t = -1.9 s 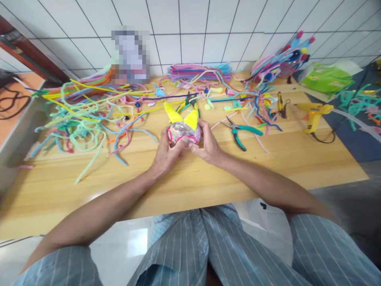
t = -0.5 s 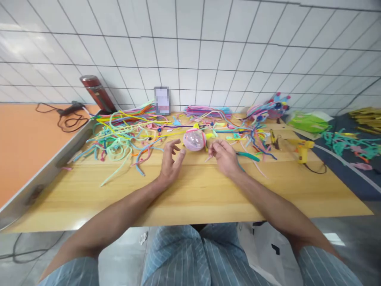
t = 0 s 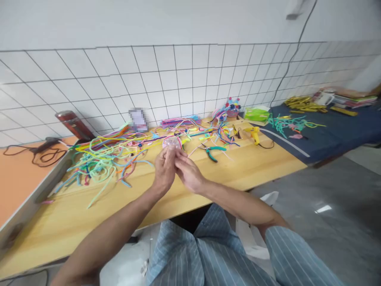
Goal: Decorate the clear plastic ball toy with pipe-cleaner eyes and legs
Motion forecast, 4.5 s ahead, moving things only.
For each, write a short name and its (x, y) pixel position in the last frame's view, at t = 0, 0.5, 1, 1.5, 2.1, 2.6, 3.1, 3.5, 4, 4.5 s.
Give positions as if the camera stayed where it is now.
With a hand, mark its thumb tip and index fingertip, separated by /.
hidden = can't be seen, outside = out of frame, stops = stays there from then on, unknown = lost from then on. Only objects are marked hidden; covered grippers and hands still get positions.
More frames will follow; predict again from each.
right hand: (170, 157)/(163, 156) (176, 185)/(166, 165) (192, 157)/(171, 160) (186, 147)/(185, 150) (178, 155)/(180, 144) (179, 158)/(177, 143) (177, 162)/(173, 144) (177, 165)/(170, 147) stops

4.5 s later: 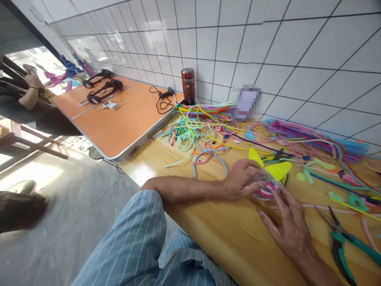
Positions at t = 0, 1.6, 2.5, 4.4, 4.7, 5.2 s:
clear plastic ball toy with yellow ears: (266, 185) (270, 180) (267, 179) (274, 170) stops
teal-handled pliers: (344, 238) (344, 238) (344, 238) (341, 237) (363, 248) outside
left hand: (266, 186)/(266, 175) (266, 199)/(270, 166) (265, 198)/(268, 177) unknown
right hand: (260, 207)/(275, 191) (281, 214)/(296, 240) outside (322, 241)/(344, 236) (360, 260)/(358, 248) outside

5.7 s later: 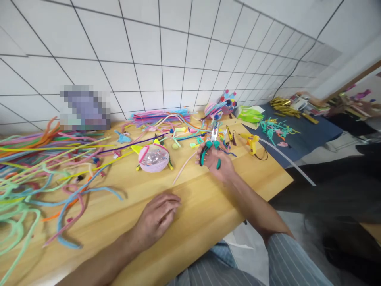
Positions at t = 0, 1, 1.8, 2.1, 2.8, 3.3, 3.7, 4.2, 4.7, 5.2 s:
clear plastic ball toy with yellow ears: (154, 158) (154, 158) (154, 158) (154, 158) (154, 158) (152, 158) (154, 161) (155, 160) (156, 162) (162, 157)
teal-handled pliers: (212, 146) (210, 150) (208, 154) (207, 155) (202, 157) (194, 160) (194, 158) (198, 156) (203, 152) (233, 144)
left hand: (171, 208)/(179, 208) (172, 208)/(175, 206) (171, 209)/(180, 206) (166, 213)/(172, 221) (156, 195)/(158, 187) (158, 165)/(136, 145) (165, 169)/(147, 149) (164, 169)/(148, 148) (164, 171)/(152, 151) (167, 169)/(156, 149)
right hand: (209, 151)/(206, 149) (205, 159)/(200, 149) (201, 160)/(200, 157) (201, 161)/(200, 158) (196, 164)/(196, 161) (191, 167)/(190, 164) (192, 165)/(191, 156) (195, 160)/(196, 158) (197, 156)/(201, 154) (224, 151)/(222, 144)

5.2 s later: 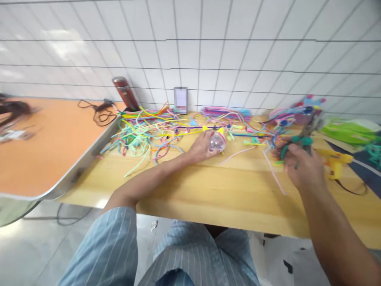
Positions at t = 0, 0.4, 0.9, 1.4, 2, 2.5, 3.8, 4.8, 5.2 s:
teal-handled pliers: (299, 142) (276, 136) (262, 143) (257, 146) (250, 149) (247, 153) (242, 167) stops
left hand: (219, 151)/(215, 133) (217, 156)/(213, 133) (214, 151)/(210, 131) (195, 121)/(197, 124) (207, 113)/(209, 115) (211, 116)/(213, 115) (210, 114)/(211, 115) (210, 115)/(207, 115) (212, 116)/(210, 117)
right hand: (284, 146)/(284, 141) (264, 141)/(267, 136) (253, 148)/(255, 144) (248, 150)/(248, 147) (243, 154)/(243, 150) (240, 157)/(240, 150) (256, 162)/(256, 160) (256, 160)/(250, 160) (256, 160)/(251, 159)

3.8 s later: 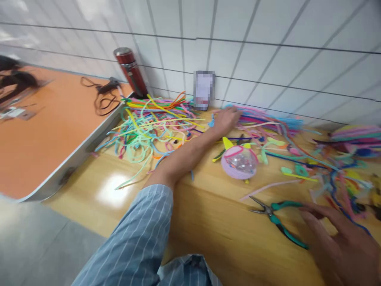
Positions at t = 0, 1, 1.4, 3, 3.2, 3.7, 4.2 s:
left hand: (237, 116)/(239, 117) (238, 118)/(233, 117) (239, 120)/(236, 120) (266, 107)/(265, 113) (244, 105)/(242, 111) (239, 122)/(243, 124) (238, 121)/(241, 124)
right hand: (299, 212)/(298, 205) (309, 221)/(291, 206) (309, 222)/(293, 207) (243, 123)/(240, 119) (259, 117)/(255, 118) (246, 134)/(246, 134) (279, 130)/(274, 131)

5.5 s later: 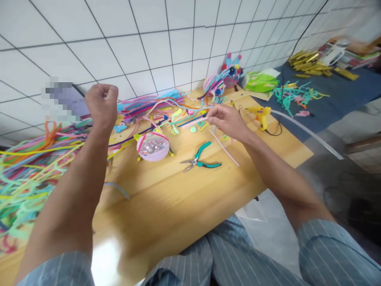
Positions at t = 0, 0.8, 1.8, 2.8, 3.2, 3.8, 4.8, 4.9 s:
clear plastic ball toy with yellow ears: (153, 146) (154, 147) (157, 170) (155, 173) (155, 173) (158, 171) (155, 171) (154, 172)
pale pink pipe cleaner: (224, 148) (224, 148) (224, 148) (224, 148) (224, 148) (223, 147) (203, 159) (194, 163)
pale pink pipe cleaner: (198, 121) (194, 137) stops
left hand: (111, 89)/(114, 92) (156, 149)/(143, 132) (165, 181)/(149, 163) (151, 177)/(147, 167) (161, 182)/(148, 166) (166, 182)/(152, 163) (166, 183)/(150, 164) (165, 184)/(148, 165)
right hand: (206, 118)/(205, 119) (178, 147)/(175, 137) (172, 175)/(162, 160) (172, 181)/(157, 170) (171, 182)/(159, 169) (222, 147)/(225, 145) (202, 157)/(202, 159) (197, 158)/(194, 160)

